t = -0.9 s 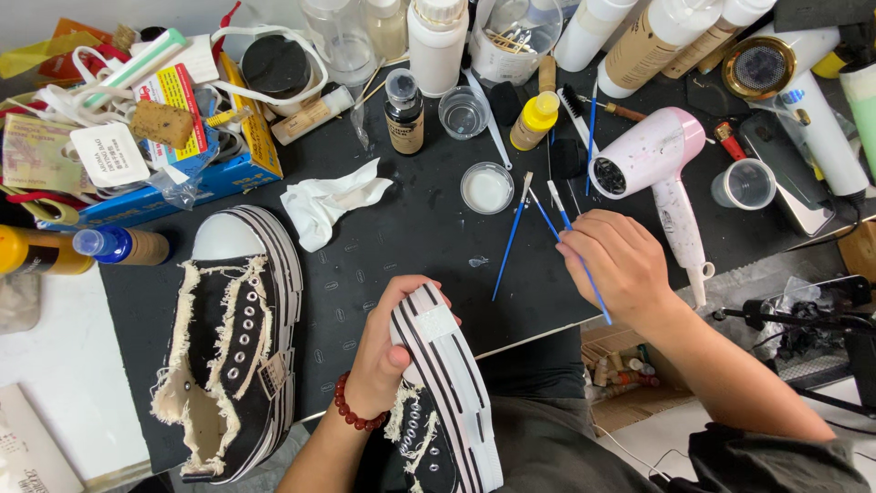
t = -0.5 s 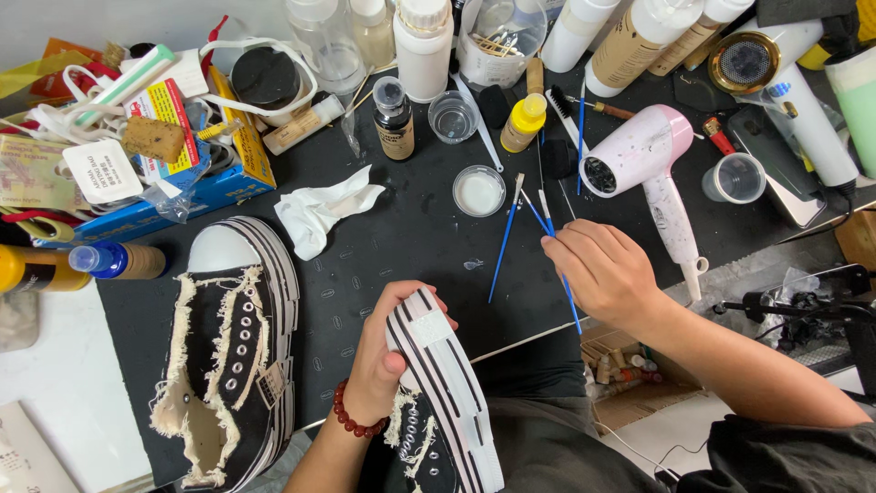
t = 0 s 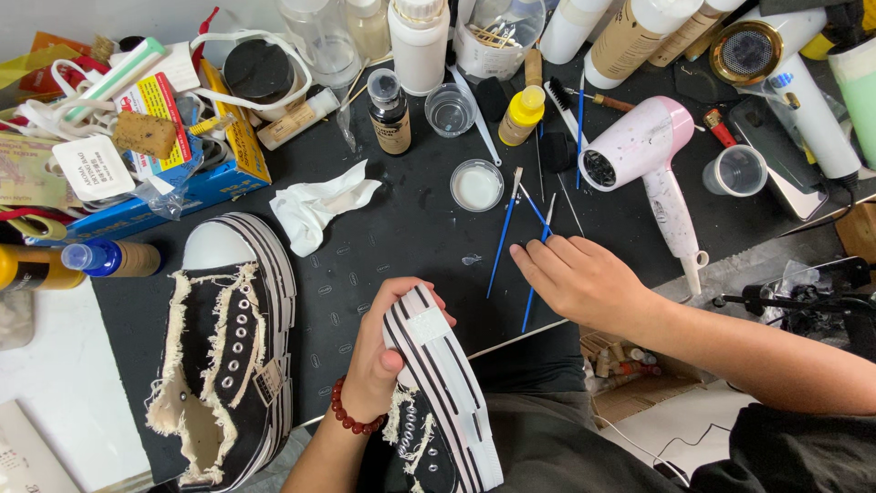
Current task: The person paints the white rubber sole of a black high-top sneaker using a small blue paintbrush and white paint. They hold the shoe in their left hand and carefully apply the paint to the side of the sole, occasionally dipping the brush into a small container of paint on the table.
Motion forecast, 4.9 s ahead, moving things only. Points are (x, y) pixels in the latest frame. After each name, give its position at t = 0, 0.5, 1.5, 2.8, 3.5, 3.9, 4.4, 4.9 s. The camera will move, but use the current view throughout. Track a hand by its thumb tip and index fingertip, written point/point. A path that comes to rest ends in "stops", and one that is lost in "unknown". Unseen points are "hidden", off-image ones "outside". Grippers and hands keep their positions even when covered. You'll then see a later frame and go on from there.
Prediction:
black frayed sneaker with striped white sole: (438, 390) (440, 384) (428, 373) (406, 334) (413, 334) stops
blue paintbrush: (538, 263) (536, 250) (533, 228) stops
blue paintbrush: (504, 233) (504, 233) (503, 233) (537, 284) (513, 224) (503, 180) (506, 195) (515, 198)
left hand: (388, 360)/(433, 288) (389, 353)/(434, 285) (387, 340)/(428, 276) (382, 313)/(423, 255) (393, 315)/(428, 254) stops
right hand: (545, 276)/(519, 245) (546, 269)/(527, 230) (523, 238)/(510, 226) (510, 296)/(527, 263) (501, 215)/(503, 192) (476, 205)/(481, 181) (471, 225)/(471, 201) (480, 228)/(479, 209)

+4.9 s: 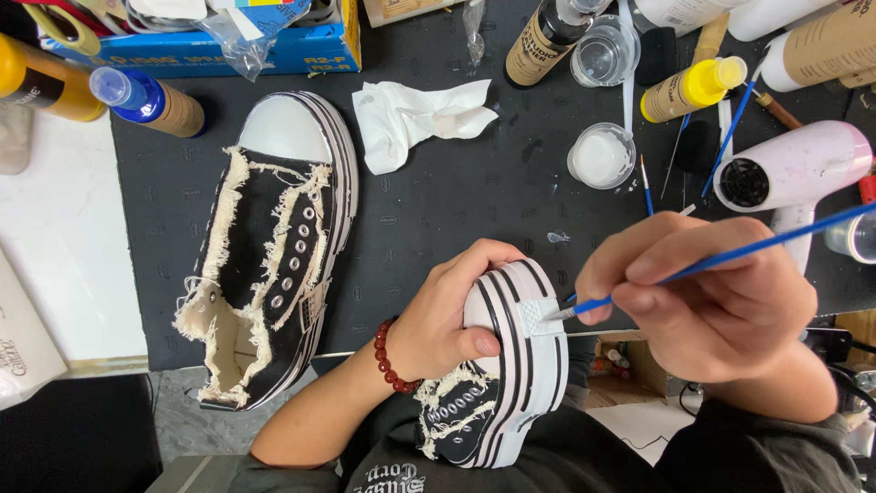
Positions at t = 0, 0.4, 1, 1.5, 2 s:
blue paintbrush: (708, 263) (707, 330) (710, 400) (725, 284) (698, 429)
right hand: (633, 278)/(649, 258) (632, 329)/(654, 306) (618, 389)/(647, 359) (642, 291)/(662, 272) (624, 386)/(658, 374)

